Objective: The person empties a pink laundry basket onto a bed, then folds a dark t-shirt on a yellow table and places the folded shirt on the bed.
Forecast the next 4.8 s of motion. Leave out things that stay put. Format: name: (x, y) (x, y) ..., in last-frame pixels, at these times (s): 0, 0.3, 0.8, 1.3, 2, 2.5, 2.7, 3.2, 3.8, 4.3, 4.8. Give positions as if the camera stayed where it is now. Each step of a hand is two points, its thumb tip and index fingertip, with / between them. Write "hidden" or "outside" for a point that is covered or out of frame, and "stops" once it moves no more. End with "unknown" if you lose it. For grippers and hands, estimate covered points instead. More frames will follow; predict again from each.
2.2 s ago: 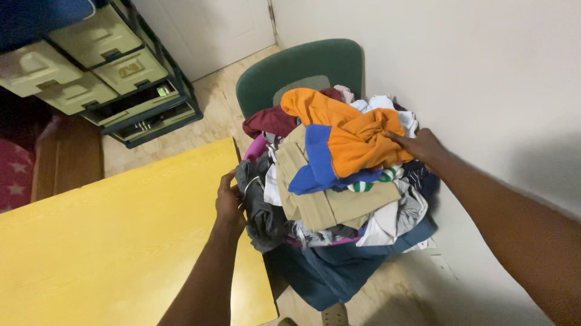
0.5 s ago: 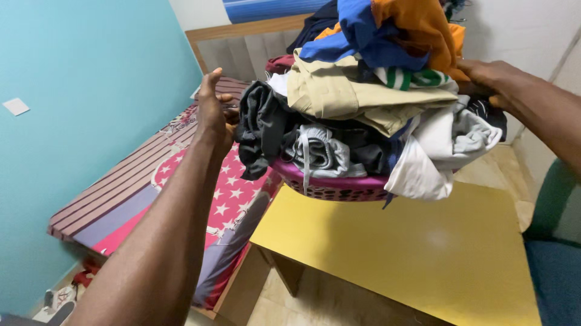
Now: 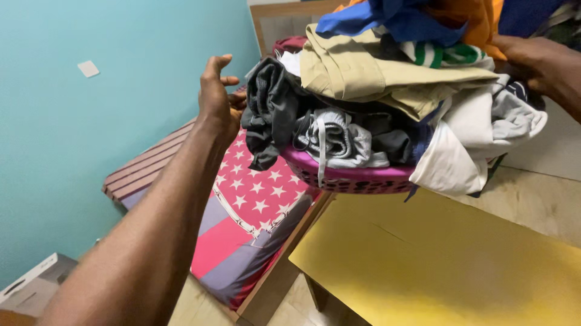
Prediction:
pink laundry basket: (372, 149) (338, 138) (297, 114) (284, 106) (296, 106) (307, 117) (309, 129) (313, 156) (310, 157) (311, 146) (309, 133)
pile of mixed clothes: (386, 91) (344, 90) (302, 74) (292, 69) (300, 73) (311, 93) (312, 107) (313, 138) (307, 135) (307, 127) (301, 116)
left hand: (225, 59)/(232, 78) (208, 64)/(215, 81) (200, 55)/(207, 68) (199, 55)/(206, 62) (219, 62)/(227, 73) (242, 99)/(244, 100) (250, 117)/(255, 117) (258, 149)/(260, 151) (258, 138)/(262, 140) (300, 131)/(284, 114) (300, 136)/(287, 118)
right hand: (488, 39)/(474, 51) (421, 44)/(415, 54) (364, 48)/(370, 66) (349, 44)/(350, 54) (349, 47)/(353, 59) (351, 64)/(362, 75) (345, 82)/(357, 95) (337, 114)/(352, 118) (330, 118)/(341, 122) (332, 114)/(334, 113) (306, 106)/(305, 100)

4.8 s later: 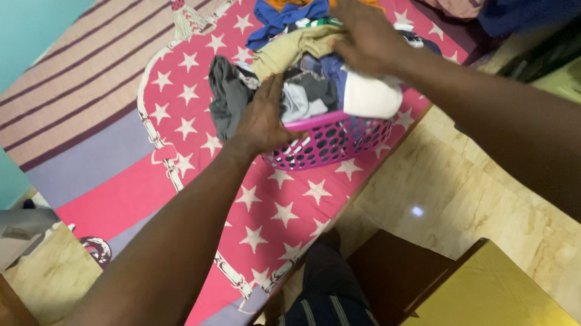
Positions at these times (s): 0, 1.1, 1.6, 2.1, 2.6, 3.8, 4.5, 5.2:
pink laundry basket: (327, 131) (315, 76) (308, 68) (304, 60) (299, 76) (298, 38) (285, 17) (294, 11)
pile of mixed clothes: (313, 68) (304, 2) outside outside (296, 20) (286, 92) stops
left hand: (305, 137)/(276, 73) (269, 53)/(254, 57) (258, 65)/(208, 40) (246, 91)/(236, 91) (237, 89)/(227, 105) (227, 43)/(209, 61) (192, 24)/(195, 51) (192, 15)/(194, 49)
right hand: (333, 44)/(332, 15) (390, 63)/(429, 40) (356, 107)/(385, 55) (354, 91)/(379, 49) (347, 50)/(374, 55) outside/(386, 12) outside outside

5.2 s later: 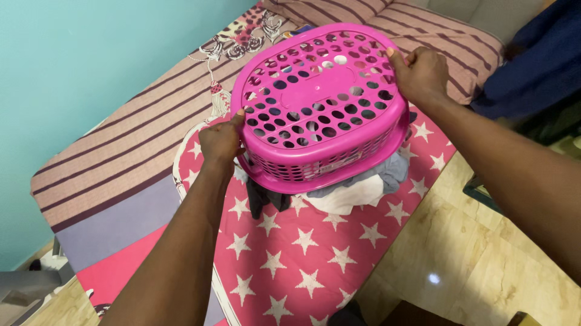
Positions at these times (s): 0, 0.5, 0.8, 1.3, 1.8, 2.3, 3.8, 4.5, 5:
pink laundry basket: (320, 107) (331, 94) (313, 78) (292, 134) (388, 251) hidden hidden hidden hidden
left hand: (241, 111)/(240, 135) (232, 95)/(232, 126) (191, 104)/(208, 133) (133, 143)/(165, 184) (67, 196)/(194, 204) outside unknown
right hand: (389, 53)/(408, 70) (426, 33)/(445, 53) (449, 17)/(471, 32) (472, 149)/(498, 118) outside unknown

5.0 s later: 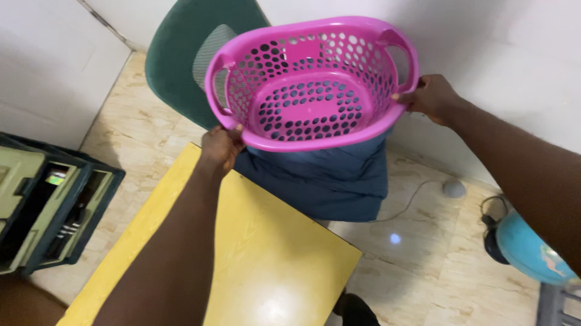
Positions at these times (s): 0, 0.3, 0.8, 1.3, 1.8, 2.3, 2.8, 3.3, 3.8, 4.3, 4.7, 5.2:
pink laundry basket: (311, 89) (318, 94) (310, 102) (296, 123) (296, 123) hidden hidden hidden hidden hidden hidden hidden
left hand: (238, 127)/(239, 121) (249, 131)/(249, 131) (226, 119)/(215, 113) (118, 164)/(117, 156) outside outside outside outside unknown
right hand: (396, 98)/(397, 91) (398, 103)/(411, 91) (368, 83)/(381, 56) (209, 107)/(213, 74) outside outside outside unknown

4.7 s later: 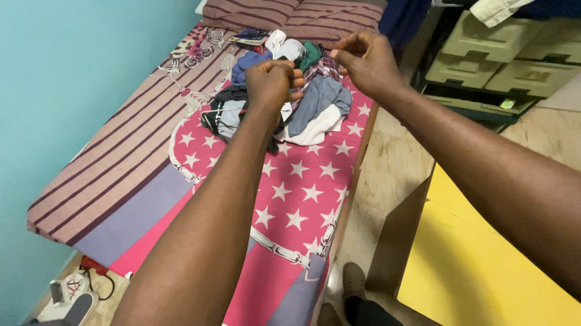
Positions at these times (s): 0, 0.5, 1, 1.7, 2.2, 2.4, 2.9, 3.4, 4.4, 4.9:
dark t-shirt: (274, 136) (274, 136) (274, 136) (274, 136) (260, 126) (261, 120) (270, 84) (278, 39) (350, 27) (501, 14)
left hand: (288, 69)/(293, 65) (293, 67)/(298, 65) (270, 80)/(272, 75) (249, 103)/(251, 102) (246, 109)/(250, 109) (248, 112)/(244, 111) (263, 104)/(244, 110) (240, 59)/(241, 67) outside outside
right hand: (332, 53)/(336, 50) (337, 54)/(341, 49) (304, 61)/(308, 60) (272, 112)/(276, 108) (266, 118)/(269, 116) (262, 104)/(266, 102) (265, 38)/(271, 37) outside outside outside

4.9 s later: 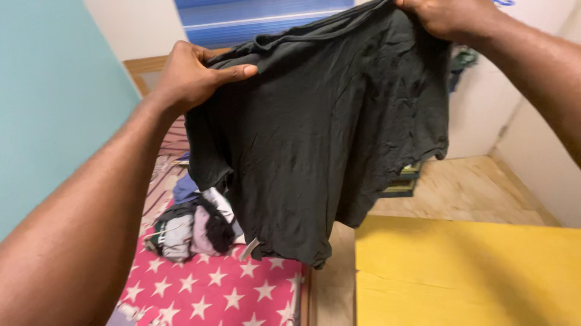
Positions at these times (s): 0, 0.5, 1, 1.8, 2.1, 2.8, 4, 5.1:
dark t-shirt: (309, 131) (446, 124) (514, 133) (477, 128) (502, 121) (544, 138) outside (555, 97)
left hand: (249, 74)/(236, 71) (367, 51)/(352, 59) (501, 3)/(495, 16) outside outside (403, 8)/(388, 20) (469, 40)/(437, 49) (417, 11)/(407, 22)
right hand: (398, 0)/(403, 2) outside outside (565, 133)/(563, 128) outside outside outside outside

